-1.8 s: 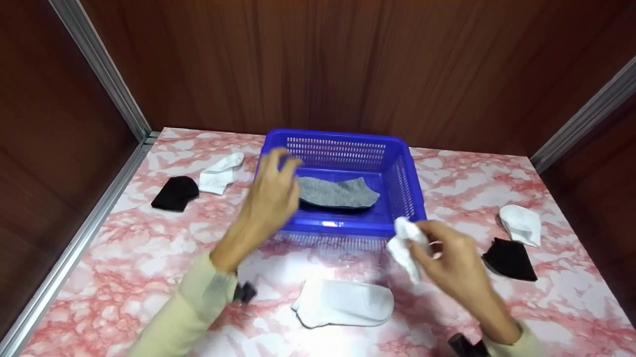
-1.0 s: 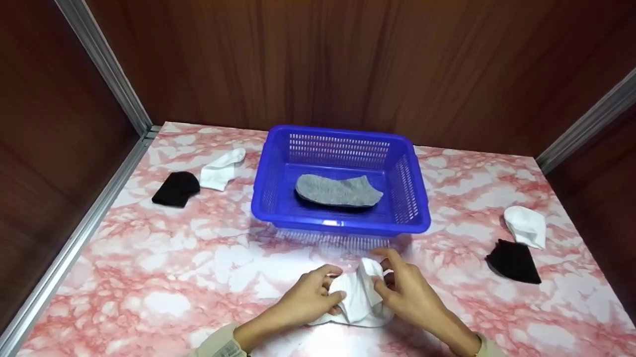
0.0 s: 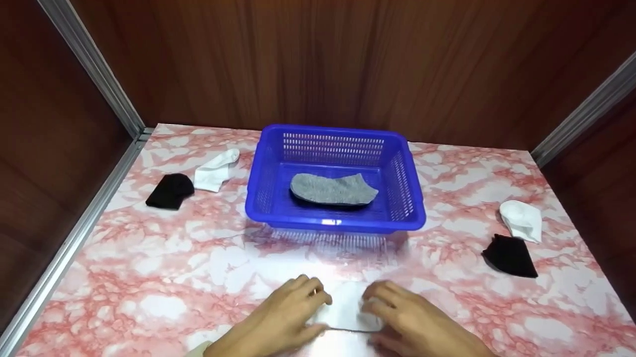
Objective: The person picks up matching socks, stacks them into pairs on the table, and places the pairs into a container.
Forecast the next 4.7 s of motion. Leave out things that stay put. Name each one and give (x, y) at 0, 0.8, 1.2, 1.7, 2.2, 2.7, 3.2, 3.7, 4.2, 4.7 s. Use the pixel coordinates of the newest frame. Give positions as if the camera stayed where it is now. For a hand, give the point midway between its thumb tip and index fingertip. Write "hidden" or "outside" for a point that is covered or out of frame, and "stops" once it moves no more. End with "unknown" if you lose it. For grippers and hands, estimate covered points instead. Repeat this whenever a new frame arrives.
white ankle sock: (346, 304) (347, 291) (348, 278) (349, 291) (343, 299) (340, 299) (342, 299) (343, 301) (344, 290) (345, 275)
left hand: (332, 306) (318, 291) (325, 269) (319, 278) (315, 283) (312, 278) (314, 277) (316, 280) (315, 272) (310, 255)
right hand: (374, 319) (380, 286) (385, 271) (386, 280) (375, 290) (377, 294) (379, 297) (382, 291) (388, 283) (397, 270)

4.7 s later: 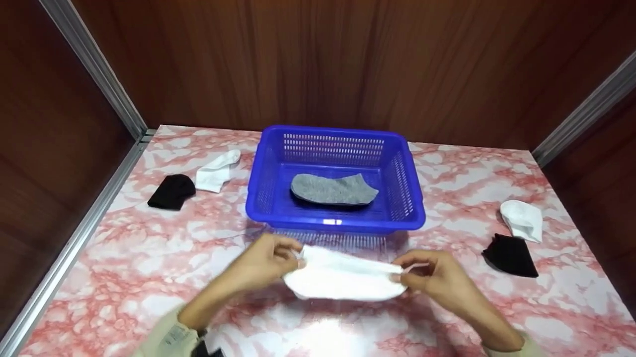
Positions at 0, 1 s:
white ankle sock: (345, 275) (339, 158)
left hand: (310, 254) (305, 139)
right hand: (396, 270) (395, 165)

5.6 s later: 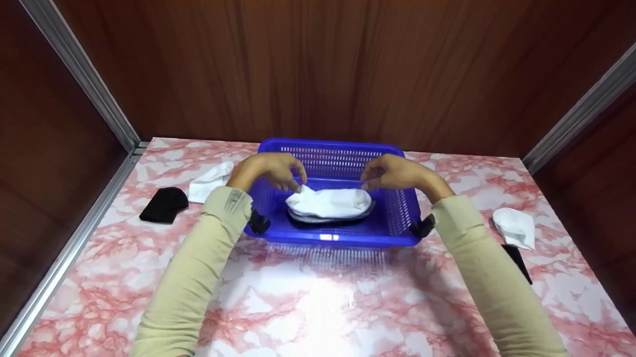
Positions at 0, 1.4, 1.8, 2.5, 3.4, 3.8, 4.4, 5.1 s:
black ankle sock: (164, 205) (164, 205) (170, 205) (164, 212) (207, 228) (236, 256) (313, 306) (305, 301)
left hand: (306, 185) (190, 177) (180, 191) (175, 199) (225, 215) (259, 241) (324, 277) (303, 270)
right hand: (369, 183) (403, 172) (403, 171) (404, 172) (402, 168) (408, 171) (355, 260) (316, 305)

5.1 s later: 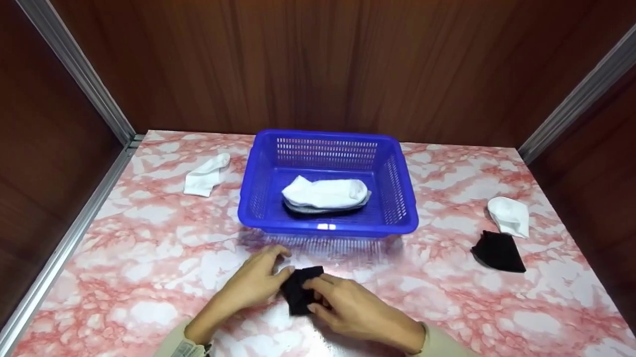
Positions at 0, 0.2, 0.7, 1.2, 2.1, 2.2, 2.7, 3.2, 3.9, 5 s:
black ankle sock: (301, 289) (302, 288) (315, 296) (330, 310) (331, 291) (333, 289) (331, 268) stops
left hand: (300, 259) (297, 269) (291, 273) (309, 300) (302, 293) (305, 296) (307, 251) (303, 258) (305, 258) (277, 148)
right hand: (313, 293) (307, 294) (365, 292) (374, 312) (373, 291) (372, 283) (372, 263) (365, 271) (370, 271) (481, 235)

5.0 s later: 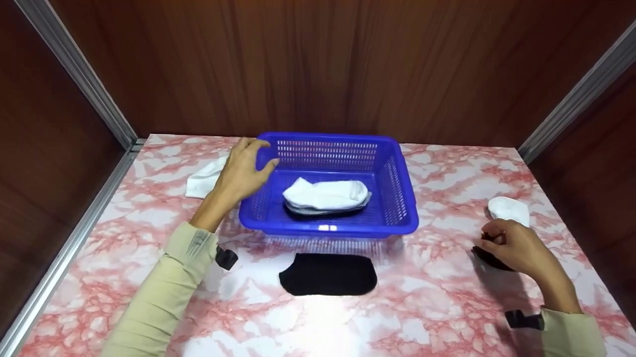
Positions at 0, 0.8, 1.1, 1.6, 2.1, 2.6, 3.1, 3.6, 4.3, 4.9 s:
black ankle sock: (490, 255) (494, 251) (496, 254) (485, 250) (457, 252) (411, 266) (365, 281) (346, 286) (375, 269) (345, 289)
left hand: (278, 150) (266, 158) (265, 157) (265, 158) (265, 157) (270, 150) (341, 264) (354, 273) (336, 259) (349, 278)
right hand: (482, 234) (491, 239) (489, 240) (476, 235) (451, 239) (404, 252) (360, 261) (353, 264) (386, 241) (355, 263)

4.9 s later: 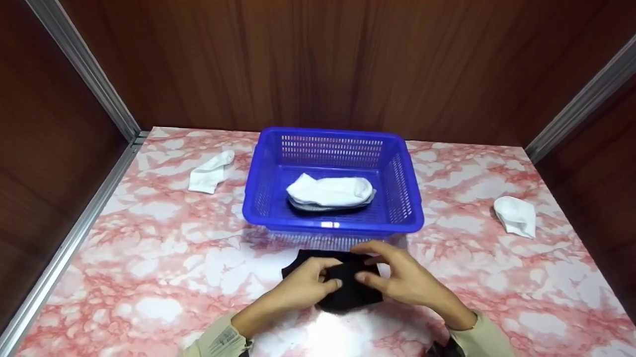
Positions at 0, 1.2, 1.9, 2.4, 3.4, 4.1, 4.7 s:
black ankle sock: (350, 288) (334, 266) (335, 273) (334, 274) (336, 273) (338, 277) (338, 238)
left hand: (353, 276) (301, 254) (306, 263) (308, 262) (316, 251) (314, 260) (315, 217)
right hand: (358, 261) (374, 264) (378, 265) (377, 265) (375, 259) (380, 264) (386, 229)

